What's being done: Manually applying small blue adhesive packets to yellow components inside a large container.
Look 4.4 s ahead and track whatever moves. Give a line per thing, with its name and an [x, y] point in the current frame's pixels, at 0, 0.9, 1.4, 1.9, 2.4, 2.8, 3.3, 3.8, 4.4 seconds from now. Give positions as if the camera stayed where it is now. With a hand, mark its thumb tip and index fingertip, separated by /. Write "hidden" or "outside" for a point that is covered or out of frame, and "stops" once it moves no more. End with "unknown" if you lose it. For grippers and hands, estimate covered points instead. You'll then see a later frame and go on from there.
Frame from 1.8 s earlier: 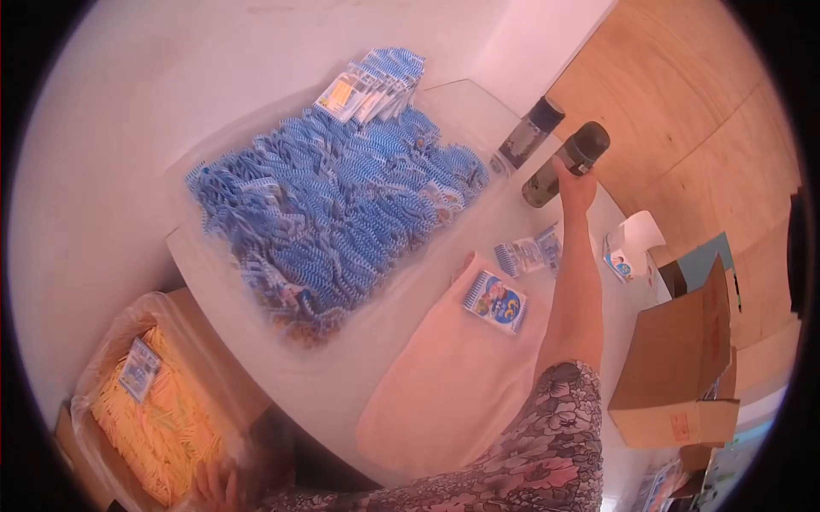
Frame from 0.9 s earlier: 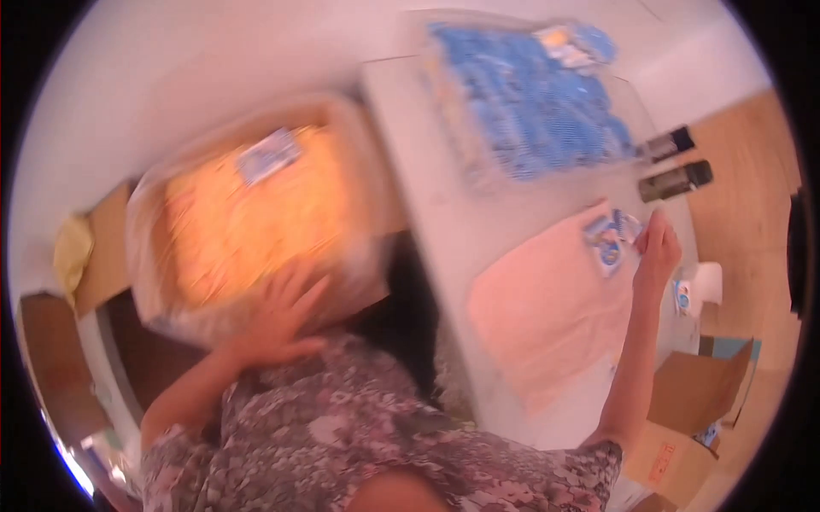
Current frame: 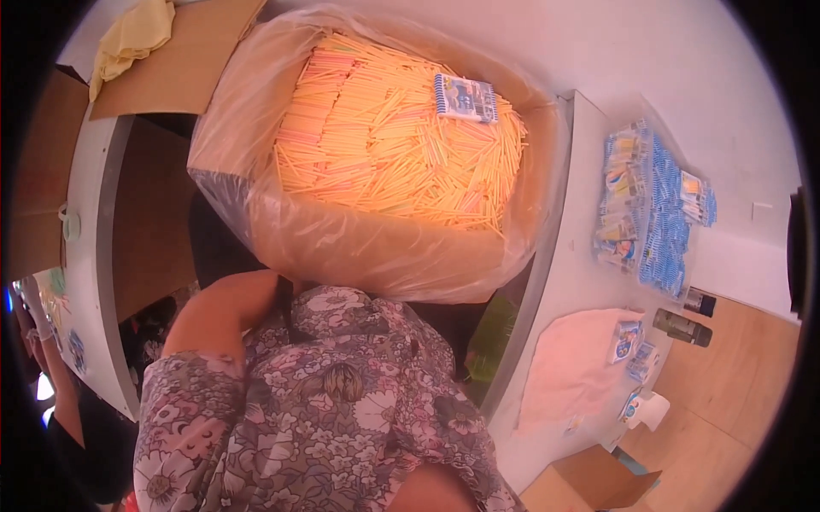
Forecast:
left hand: [342, 273]/[351, 264] [367, 246]/[377, 243] [382, 243]/[392, 240] [293, 296]/[306, 281] [265, 216]/[276, 232] [261, 215]/[269, 236] [255, 206]/[266, 231] [268, 249]/[274, 248] [420, 108]/[414, 102]
right hand: [483, 314]/[492, 295] [520, 289]/[515, 284] [493, 333]/[481, 322] [486, 328]/[477, 327] [483, 338]/[474, 338] [479, 341]/[474, 335] [469, 333]/[457, 336] [459, 348]/[454, 342] [479, 363]/[487, 354]

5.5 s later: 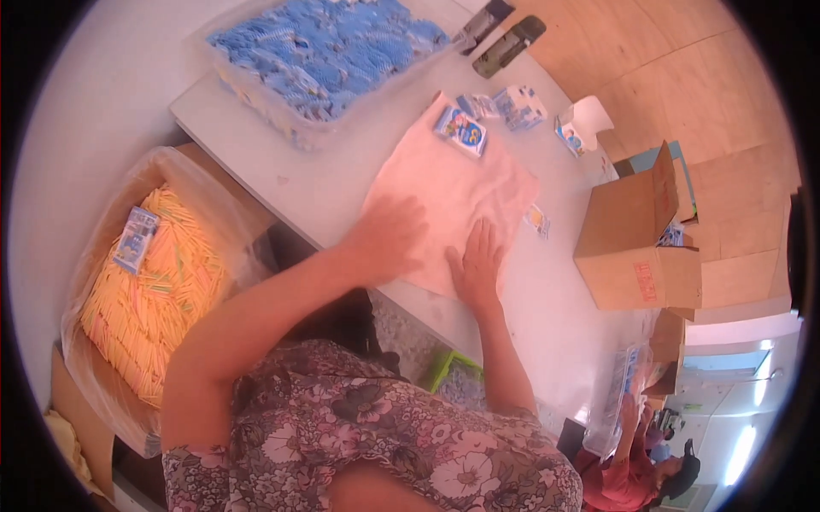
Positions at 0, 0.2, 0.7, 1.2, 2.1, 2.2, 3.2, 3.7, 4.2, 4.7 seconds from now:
small blue and clear packet: [135, 239] [135, 239] [135, 239] [143, 222] [95, 295] [93, 309] [93, 362] [168, 351] [162, 333] [140, 317]
bunch of yellow sticks: hidden hidden hidden hidden hidden hidden hidden [138, 334] [146, 290] [182, 269]
left hand: [414, 261]/[422, 225] [401, 253]/[416, 216] [302, 257]/[306, 228] [142, 231]/[125, 226] [91, 301]/[93, 284] [88, 312]/[91, 298] [88, 368]/[91, 363] [162, 356]/[158, 352] [157, 334]/[154, 330] [137, 326]/[135, 322]
right hand: [451, 248]/[480, 221] [457, 258]/[486, 227] [464, 270]/[475, 242] [304, 292]/[284, 272] [86, 273]/[93, 267] [81, 288]/[86, 283] [134, 327]/[131, 325] [143, 324]/[139, 320] [131, 278]/[140, 276] [159, 256]/[171, 256]

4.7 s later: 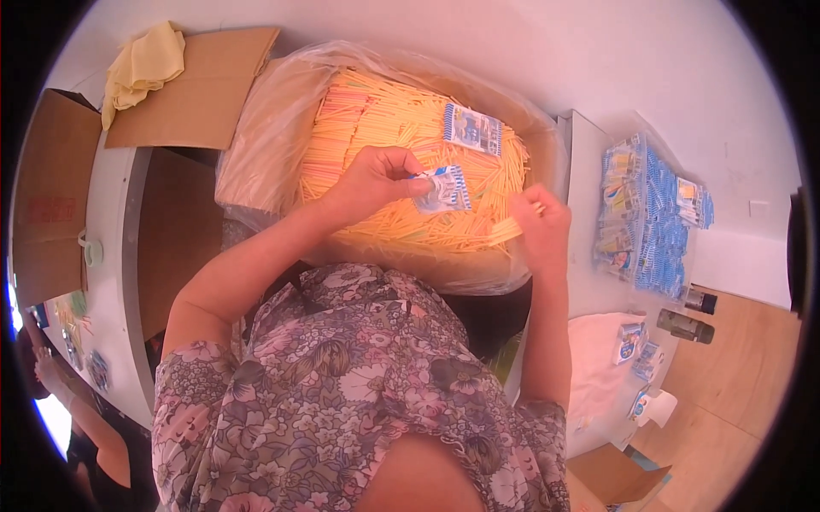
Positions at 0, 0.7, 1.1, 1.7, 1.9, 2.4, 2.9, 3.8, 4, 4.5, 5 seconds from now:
small blue and clear packet: [441, 189] [449, 205] [473, 297] [497, 270] [497, 233] [493, 248] [487, 255] [506, 248] [524, 253] [553, 297] [621, 353]
bunch of yellow sticks: [511, 227] [533, 221] [512, 257] [539, 255] [576, 276] [568, 266] [565, 276] [563, 284] [569, 284] [595, 325] [623, 355]
left hand: [426, 186]/[426, 180] [435, 199]/[430, 202] [469, 284]/[468, 280] [482, 265]/[484, 263] [479, 231]/[479, 227] [476, 249]/[483, 245] [473, 256]/[476, 250] [491, 244]/[497, 239] [507, 240]/[511, 241] [538, 285]/[546, 281] [446, 133]/[456, 115]
right hand: [510, 196]/[515, 210] [520, 172]/[526, 190] [491, 207]/[499, 220] [520, 214]/[526, 229] [572, 224]/[568, 241] [539, 208]/[541, 223] [540, 209]/[545, 227] [534, 237]/[542, 238] [542, 262]/[564, 240] [543, 305]/[572, 290] [621, 353]/[633, 361]

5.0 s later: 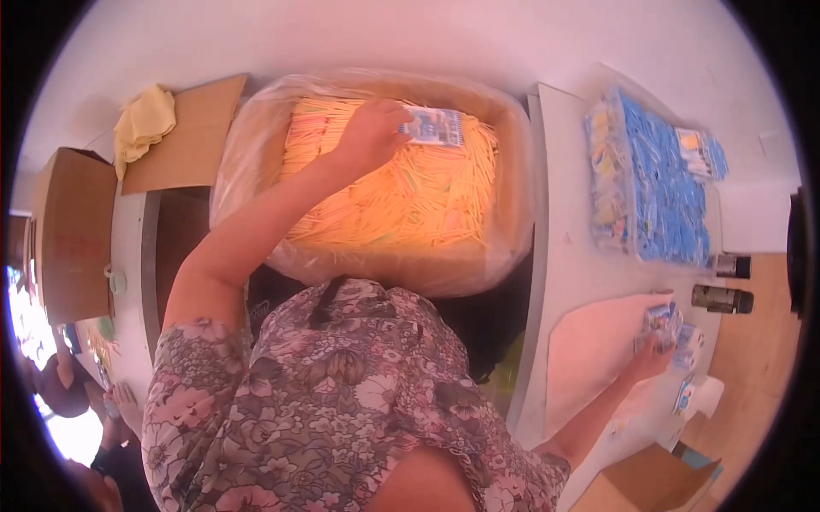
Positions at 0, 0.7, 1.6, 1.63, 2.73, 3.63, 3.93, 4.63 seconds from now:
small blue and clear packet: [656, 335] [653, 333] [649, 361] stops
small blue and clear packet: [432, 125] [426, 120] [261, 143] [243, 138] [254, 200] [353, 229] [355, 212] [394, 217]
bunch of yellow sticks: [656, 337] [652, 334] hidden hidden hidden [648, 363] stops
bunch of yellow sticks: hidden hidden hidden hidden [318, 146] [360, 171] [386, 199] [442, 264]
left hand: [405, 138]/[410, 119] [417, 111]/[415, 107] [263, 144]/[272, 147] [251, 144]/[260, 145] [266, 190]/[265, 187] [354, 209]/[357, 208] [358, 202]/[362, 203] [385, 209]/[393, 210]
right hand: [655, 335]/[671, 342] [661, 322]/[678, 320] [362, 165]/[362, 156] [355, 164]/[355, 156] [334, 139]/[333, 136] [341, 158]/[357, 158] [439, 219]/[451, 223] [424, 235]/[432, 234]

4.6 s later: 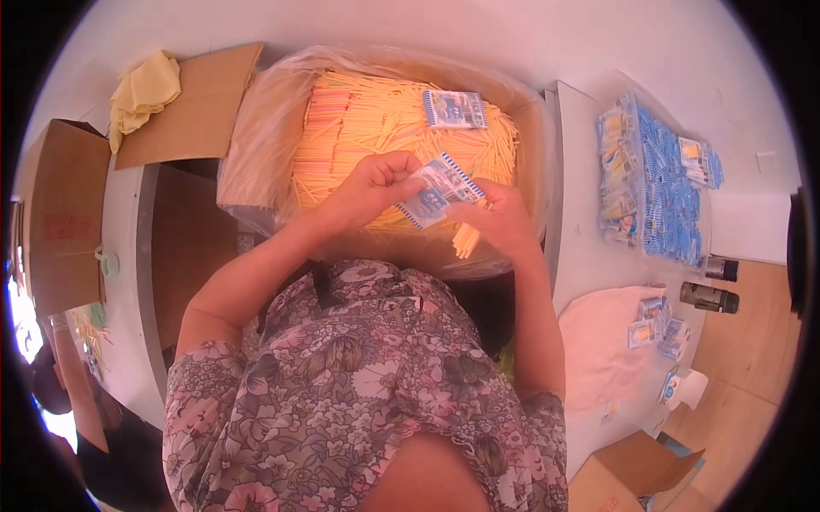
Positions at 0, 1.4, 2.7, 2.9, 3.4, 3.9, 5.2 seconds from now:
small blue and clear packet: [439, 189] [470, 199] [678, 340] stops
small blue and clear packet: [454, 109] [454, 109] [439, 113] [451, 105] [455, 103] [316, 74] [330, 173]
bunch of yellow sticks: [469, 234] [484, 194] hidden hidden hidden hidden hidden
left hand: [422, 181]/[427, 183] [452, 200]/[460, 200] [434, 94]/[435, 90] [449, 85]/[450, 78] [456, 76]/[460, 71] [298, 58]/[295, 71] [317, 159]/[315, 152]
right hand: [454, 207]/[459, 207] [484, 176]/[488, 176] [667, 337]/[683, 338] [618, 256]/[631, 246] [497, 104]/[508, 87] [358, 124]/[361, 109] [353, 135]/[353, 128]

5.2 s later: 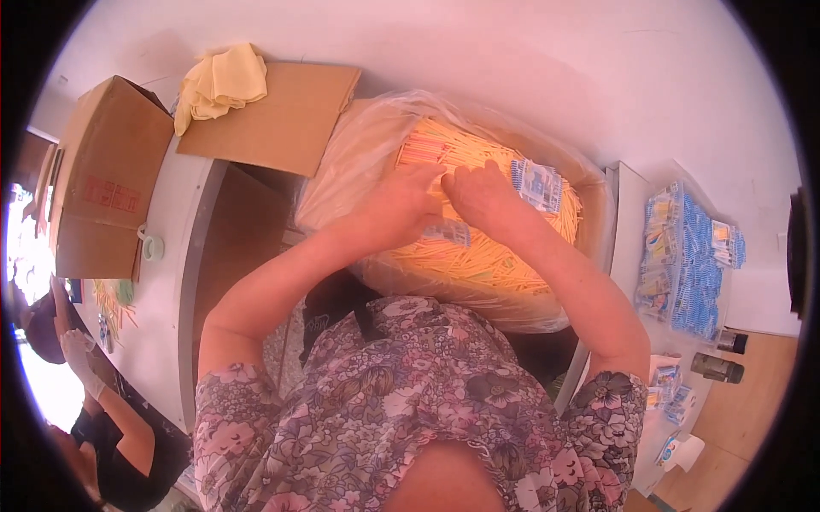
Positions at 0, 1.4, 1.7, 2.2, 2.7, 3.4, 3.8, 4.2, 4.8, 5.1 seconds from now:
small blue and clear packet: [445, 230] [356, 236] [367, 246] [375, 238] [459, 235] [475, 263] [471, 256] [457, 256] [486, 282] [481, 269]
bunch of yellow sticks: [439, 184] [328, 189] [348, 200] [359, 197] [445, 188] [463, 207] [457, 201] [446, 200] [487, 222] [516, 252]
left hand: [435, 215]/[435, 208] [340, 215]/[347, 220] [355, 230]/[363, 229] [368, 227]/[375, 227] [453, 217]/[460, 218] [467, 243]/[470, 240] [460, 235]/[462, 231] [450, 235]/[451, 233] [476, 258]/[477, 253] [465, 248]/[465, 256]
right hand: [460, 196]/[461, 189] [452, 200]/[459, 195] [446, 192]/[451, 191] [436, 174]/[441, 172] [476, 204]/[472, 195] [506, 215]/[500, 219] [494, 219]/[495, 226] [483, 207]/[481, 218] [475, 210]/[483, 219] [509, 247]/[517, 253]

